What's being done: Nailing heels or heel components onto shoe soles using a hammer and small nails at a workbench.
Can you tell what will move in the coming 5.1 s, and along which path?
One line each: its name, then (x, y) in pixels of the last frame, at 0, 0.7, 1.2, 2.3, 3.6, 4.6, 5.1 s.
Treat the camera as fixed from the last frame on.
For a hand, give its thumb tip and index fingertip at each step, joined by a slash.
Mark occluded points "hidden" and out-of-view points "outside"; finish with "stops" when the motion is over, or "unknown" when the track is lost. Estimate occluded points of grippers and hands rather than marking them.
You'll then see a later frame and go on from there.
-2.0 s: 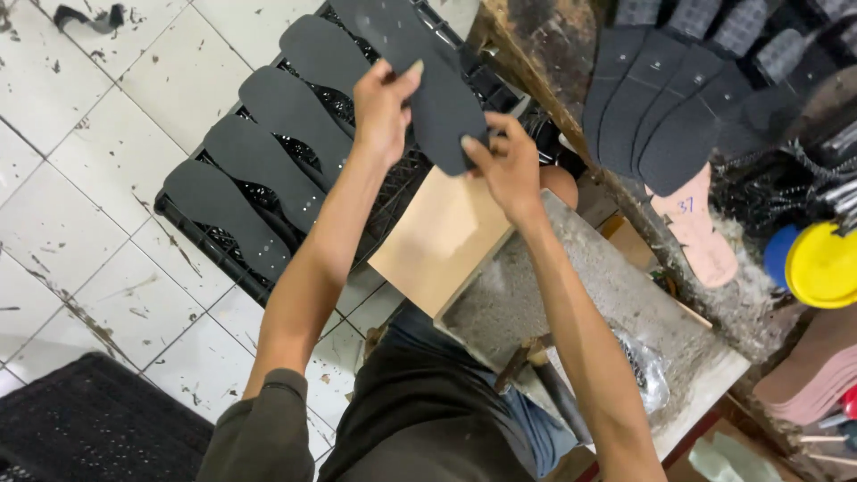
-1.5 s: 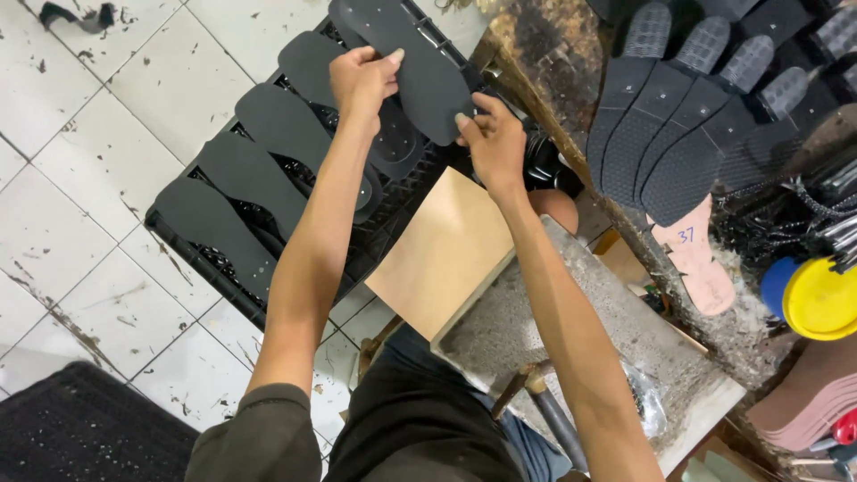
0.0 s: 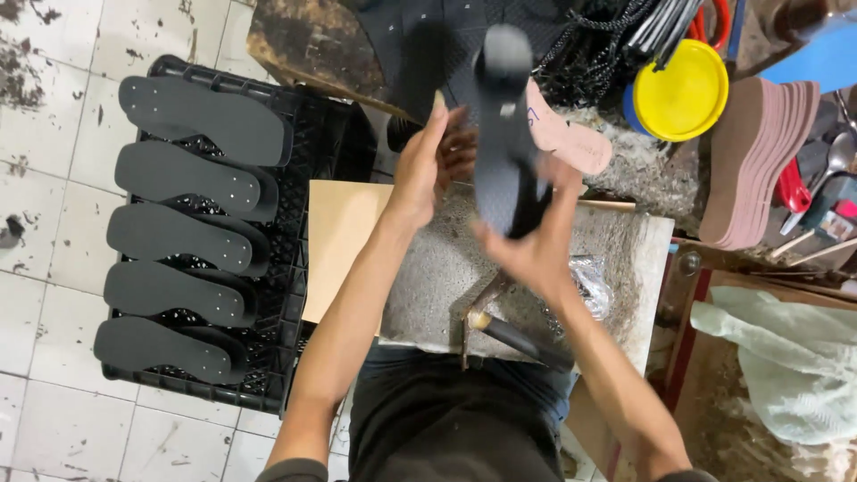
black shoe sole with heel: (508, 134) (517, 348) (507, 348) (445, 244) (448, 235) (438, 230) (433, 228)
hammer with black handle: (501, 332) (501, 332) (501, 332) (501, 332) (499, 329) (558, 292) (563, 288)
left hand: (441, 102)/(474, 108) (527, 356)/(520, 305) (527, 305)/(514, 273) (509, 274)/(518, 249) (515, 247)/(514, 248) (509, 245)/(506, 249) (507, 250)/(504, 248)
right hand: (475, 217)/(536, 162) (531, 349)/(544, 289) (530, 305)/(544, 256) (572, 286)/(570, 282) (507, 346)/(516, 325) (539, 313)/(547, 294) (538, 311)/(536, 330)

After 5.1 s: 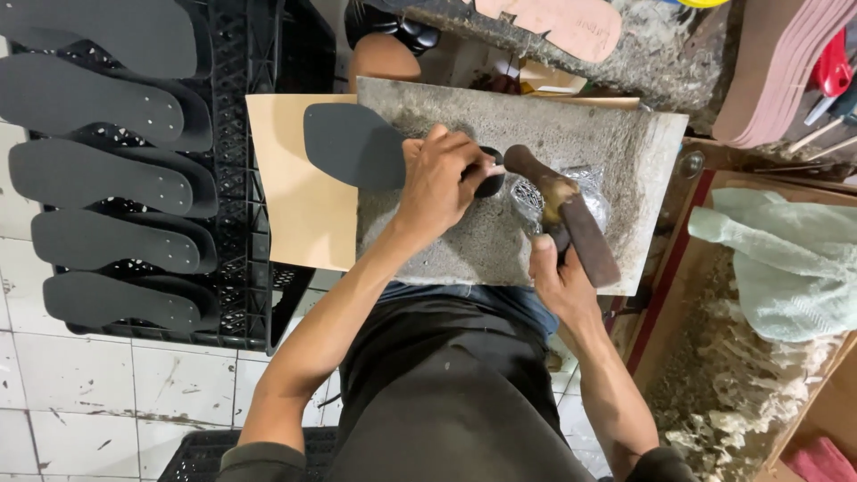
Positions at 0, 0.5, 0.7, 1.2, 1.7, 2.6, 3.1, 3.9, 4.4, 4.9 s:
black shoe sole with heel: (402, 153) (406, 158) (397, 163) (395, 164) (401, 164) (417, 161) (420, 161) (419, 159) (414, 159) (412, 157)
hammer with black handle: (560, 214) (566, 239) (588, 252) (524, 217) (526, 241) (500, 286) (500, 286) (516, 280) (565, 241) (555, 236)
left hand: (494, 174)/(490, 171) (467, 202)/(469, 147) (464, 202)/(468, 147) (461, 207)/(464, 153) (457, 204)/(468, 146) (489, 204)/(494, 183) (532, 255)/(526, 230) (507, 181)/(502, 184) (501, 180)/(493, 186) (497, 181)/(493, 186)
right hand: (530, 243)/(528, 263) (593, 265)/(583, 252) (599, 294)/(563, 258) (539, 251)/(533, 241) (514, 271)/(523, 246) (556, 210)/(562, 209) (533, 236)/(528, 234) (512, 300)/(521, 276) (547, 268)/(545, 244) (540, 260)/(548, 230)

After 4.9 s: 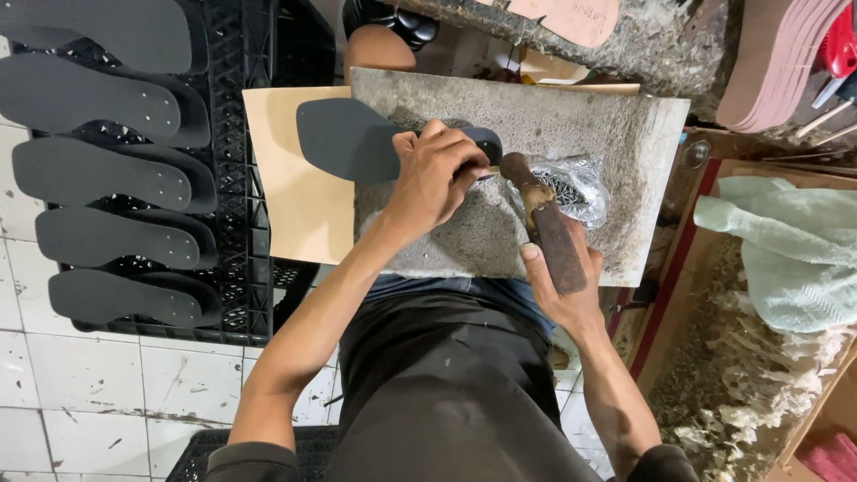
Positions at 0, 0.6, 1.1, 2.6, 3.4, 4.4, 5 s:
black shoe sole with heel: (398, 142) (396, 140) (392, 149) (394, 139) (398, 179) stops
hammer with black handle: (544, 218) (563, 243) (597, 260) (537, 236) (528, 259) (492, 263) (554, 243)
left hand: (486, 166)/(482, 171) (486, 168)/(476, 173) (461, 191)/(463, 131) (480, 179)/(480, 177) (463, 178)/(454, 177) (498, 175)/(490, 175) (491, 181)/(485, 184)
right hand: (531, 244)/(539, 214) (514, 253)/(522, 229) (519, 249)/(531, 224) (525, 262)/(521, 271) (518, 282)/(531, 265) (498, 284)/(516, 263) (526, 274)/(529, 260)

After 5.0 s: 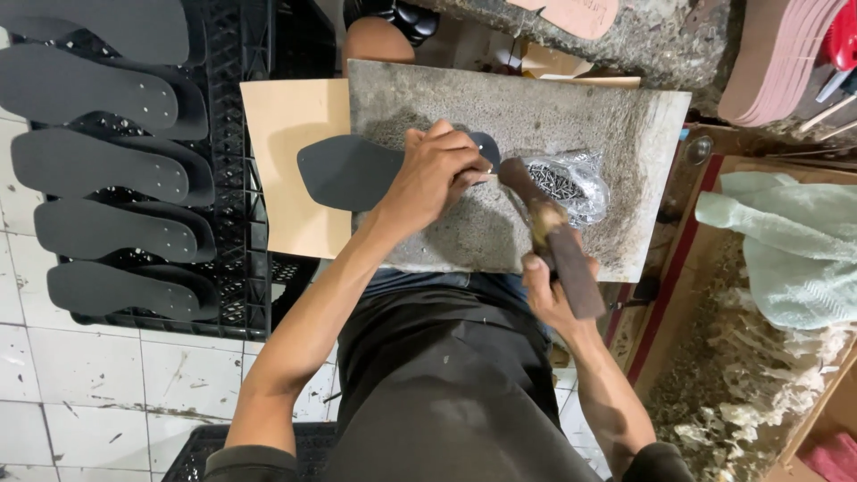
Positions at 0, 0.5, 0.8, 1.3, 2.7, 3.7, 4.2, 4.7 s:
black shoe sole with heel: (398, 167) (394, 167) (392, 164) (383, 167) (392, 154) (405, 151) (404, 152) (396, 153)
hammer with black handle: (552, 233) (551, 221) (518, 214) (577, 228) (461, 260) (461, 260) (466, 257) (523, 205)
left hand: (489, 170)/(482, 174) (476, 194)/(476, 145) (466, 190)/(464, 130) (454, 191)/(452, 135) (446, 178)/(448, 188) (477, 211)/(476, 201) (467, 147)/(467, 150) (455, 146)/(459, 152)
right hand: (523, 266)/(527, 252) (532, 252)/(530, 268) (513, 240)/(515, 211) (573, 227)/(568, 216) (529, 188)/(535, 188) (487, 203)/(484, 212) (470, 279)/(481, 255) (508, 237)/(520, 204)

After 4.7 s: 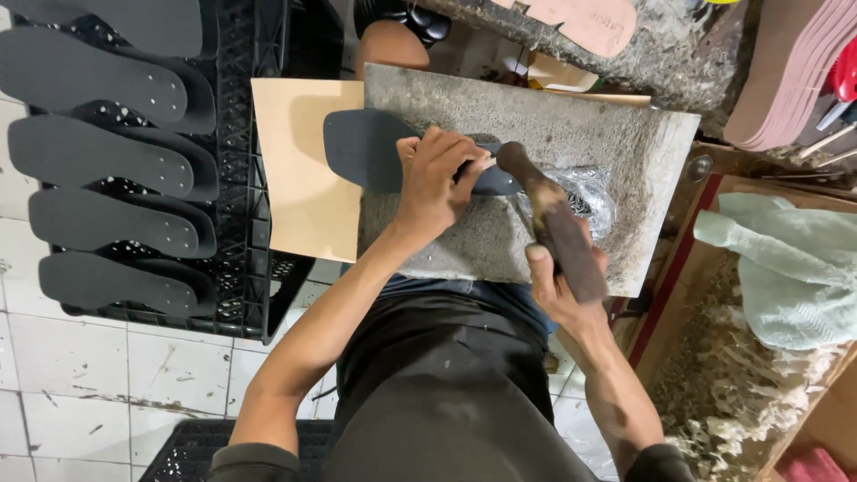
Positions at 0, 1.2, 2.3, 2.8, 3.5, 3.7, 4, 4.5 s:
hammer with black handle: (552, 217) (536, 206) (472, 272) (477, 274) (477, 274) (477, 274) (479, 271) (543, 232)
left hand: (483, 153)/(486, 159) (450, 199)/(454, 156) (465, 185)/(488, 156) (487, 195)/(481, 169) (515, 224)/(516, 218) (494, 179)/(491, 176) (492, 172)/(489, 178) (483, 176)/(485, 186)
right hand: (530, 247)/(542, 214) (524, 230)/(540, 218) (489, 283)/(502, 269) (553, 203)/(560, 204) (506, 241)/(512, 230) (476, 292)/(494, 264) (488, 291)/(496, 270) (528, 268)/(532, 244)

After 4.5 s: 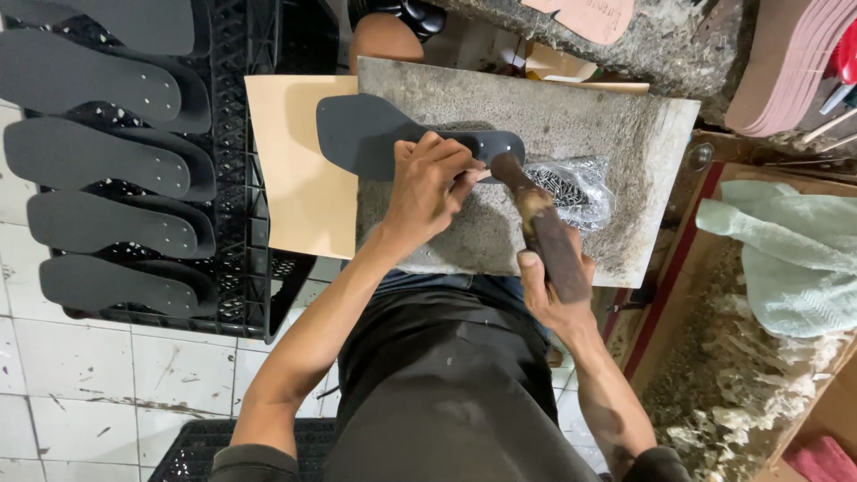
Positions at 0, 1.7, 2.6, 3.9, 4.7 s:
black shoe sole with heel: (419, 143) (409, 150) (325, 162) (81, 79) (81, 79)
hammer with black handle: (541, 222) (588, 233) (494, 241) stops
left hand: (479, 167)/(482, 177) (439, 183)/(448, 134) (284, 152)/(263, 132) (63, 100)/(37, 100) (374, 57)/(402, 27)
right hand: (527, 259)/(531, 236) (549, 241)/(543, 227) (337, 242)/(332, 193) (182, 92)/(177, 56) (428, 101)/(514, 11)

